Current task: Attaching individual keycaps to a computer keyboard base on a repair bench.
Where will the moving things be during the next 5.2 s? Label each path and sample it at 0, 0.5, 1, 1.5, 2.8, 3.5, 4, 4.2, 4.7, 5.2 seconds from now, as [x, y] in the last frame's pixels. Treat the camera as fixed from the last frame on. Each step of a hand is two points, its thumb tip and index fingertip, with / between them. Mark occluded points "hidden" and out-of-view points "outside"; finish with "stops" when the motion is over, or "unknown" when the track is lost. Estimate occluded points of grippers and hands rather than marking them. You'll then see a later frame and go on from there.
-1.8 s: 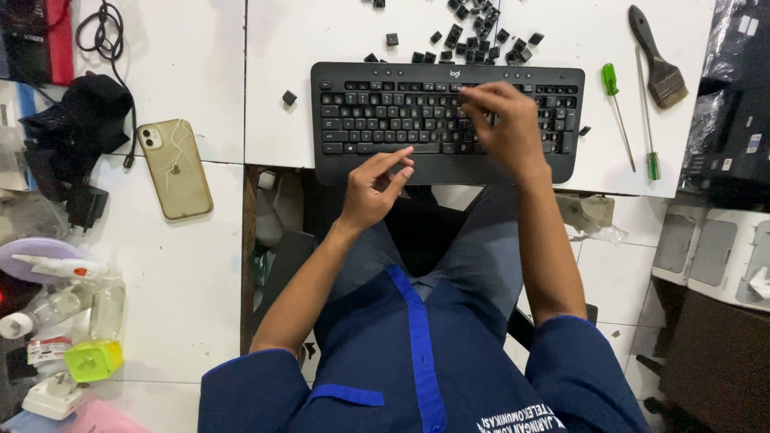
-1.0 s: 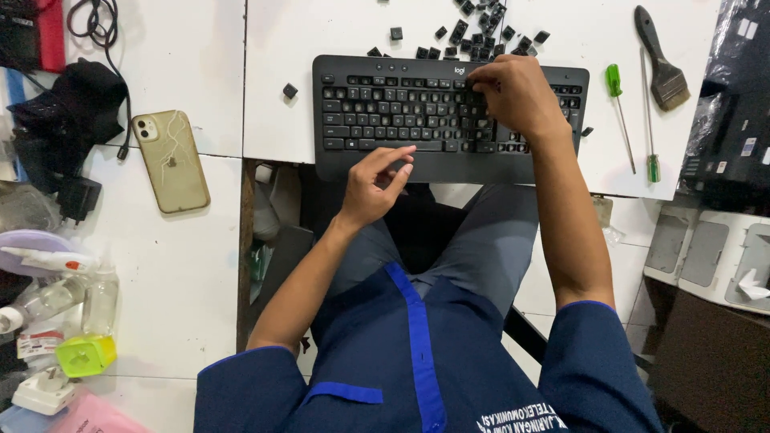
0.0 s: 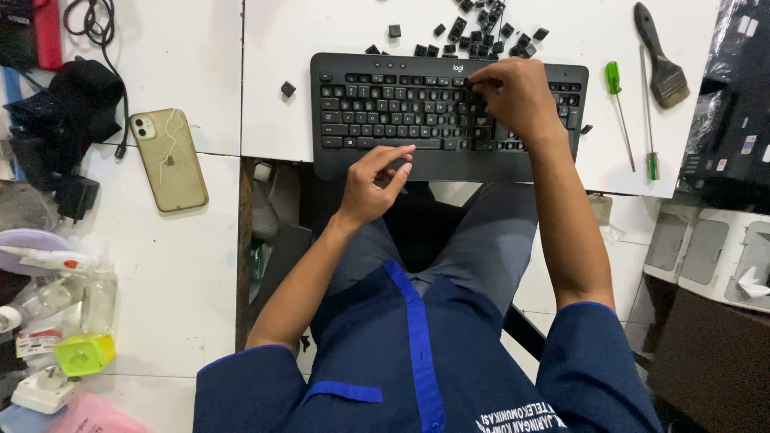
right hand: [481, 85]/[470, 79] [482, 80]/[467, 82] [485, 85]/[468, 86] [483, 85]/[469, 84] [462, 87]/[462, 87] [466, 79]/[462, 77] [467, 79]/[461, 78] [467, 76]/[462, 77] [468, 80]/[461, 77] [473, 84]/[467, 80]

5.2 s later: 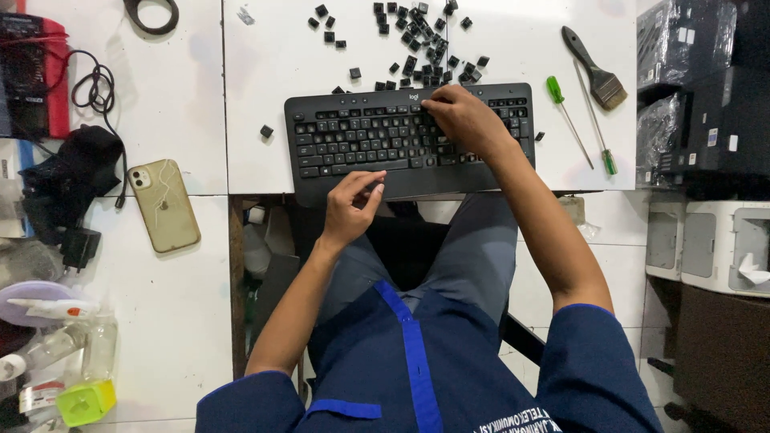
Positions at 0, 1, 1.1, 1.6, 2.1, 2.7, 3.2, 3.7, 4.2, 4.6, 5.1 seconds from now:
right hand: [431, 110]/[425, 107] [428, 106]/[419, 104] [428, 108]/[423, 108] [434, 105]/[417, 92] [438, 104]/[426, 104] [426, 111]/[423, 103] [426, 112]/[421, 106] [431, 127]/[427, 116] [430, 116]/[430, 117] [428, 115]/[430, 118] [427, 119]/[422, 108]

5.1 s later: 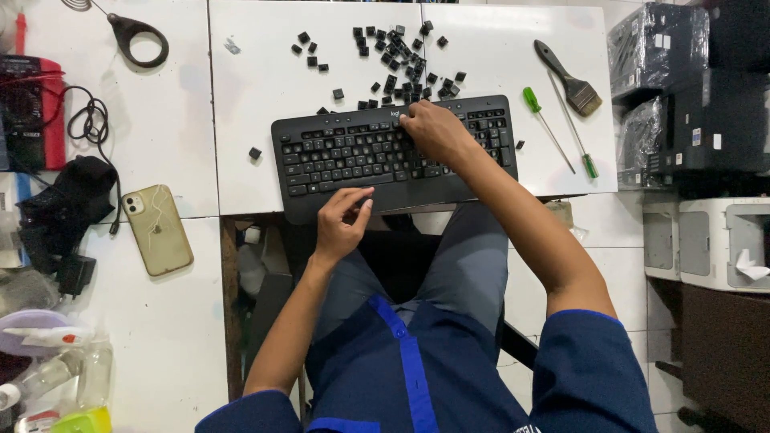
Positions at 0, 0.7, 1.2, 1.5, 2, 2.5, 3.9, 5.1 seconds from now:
black keycap: hidden hidden hidden hidden hidden hidden [387, 138] [374, 206]
left hand: [371, 201]/[374, 189] [371, 202]/[374, 191] [371, 203]/[374, 191] [370, 204]/[374, 191] [369, 204]/[373, 189] [369, 206]/[374, 193] [370, 204]/[371, 185] [382, 214]/[374, 196]
right hand: [412, 134]/[406, 124] [413, 136]/[409, 128] [414, 127]/[411, 130] [415, 122]/[407, 125] [404, 103]/[406, 98] [361, 96]/[354, 94] [394, 135]/[377, 127] [376, 200]/[379, 199]

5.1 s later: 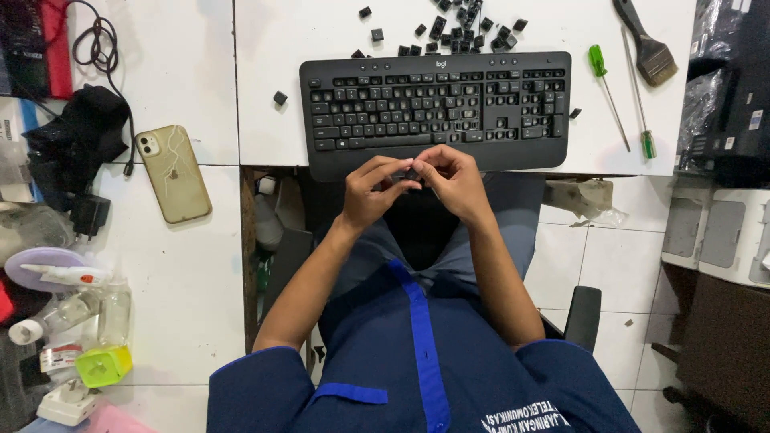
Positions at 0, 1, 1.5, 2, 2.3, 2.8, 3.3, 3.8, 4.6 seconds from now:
black keycap: [410, 170] [395, 167] [342, 96] [326, 94] [328, 95] [326, 95] hidden hidden hidden
square black keycap: [279, 97] [279, 97] [279, 97] [279, 97] [279, 97] [279, 97] [279, 97] [283, 108] [317, 104]
left hand: [418, 179]/[413, 158] [407, 179]/[395, 159] [379, 158]/[380, 153] [275, 137]/[298, 138] [280, 135]/[302, 134] [278, 140]/[305, 137] [267, 150]/[302, 138] [269, 149]/[304, 137] [273, 146]/[307, 136]
right hand: [412, 162]/[415, 161] [404, 176]/[391, 163] [352, 113]/[339, 93] [333, 103]/[322, 89] [351, 97]/[336, 100] [339, 97]/[336, 107] [296, 96]/[282, 91] [287, 103]/[276, 105] [320, 95]/[314, 102]

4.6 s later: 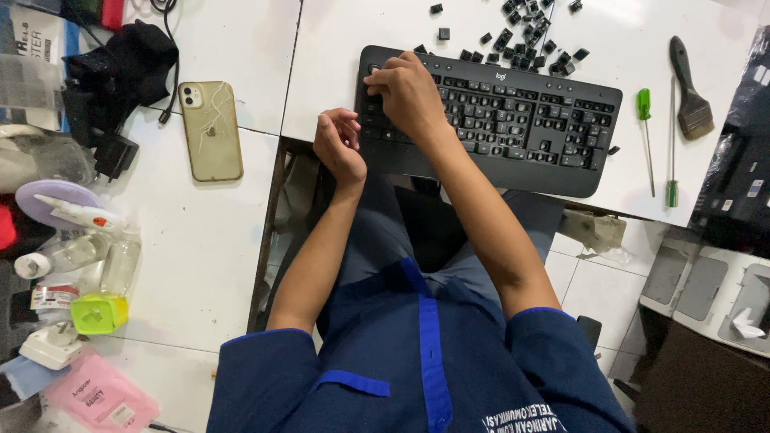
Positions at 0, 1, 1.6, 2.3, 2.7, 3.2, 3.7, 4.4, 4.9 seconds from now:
right hand: [375, 78]/[366, 83] [373, 81]/[365, 81] [374, 83]/[370, 79] [369, 94]/[368, 78] [370, 84]/[373, 84] [369, 83]/[368, 81] [371, 88]/[367, 87] [382, 89]/[369, 81] [373, 85]/[372, 78]

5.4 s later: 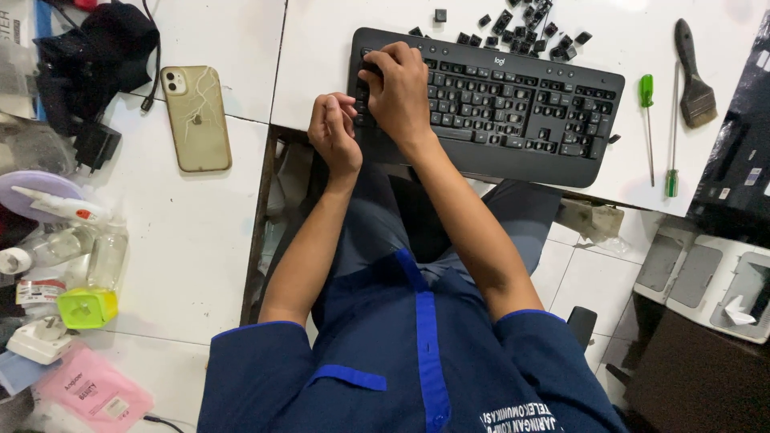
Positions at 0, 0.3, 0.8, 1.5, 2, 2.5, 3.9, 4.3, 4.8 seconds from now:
black keycap: hidden hidden hidden hidden hidden hidden hidden outside [439, 108]
right hand: [365, 70]/[366, 58] [370, 68]/[371, 77] [353, 88]/[366, 62] [354, 85]/[367, 55] [368, 70]/[366, 57] [366, 72]/[368, 59] outside [416, 2]/outside [444, 120]/[454, 90]

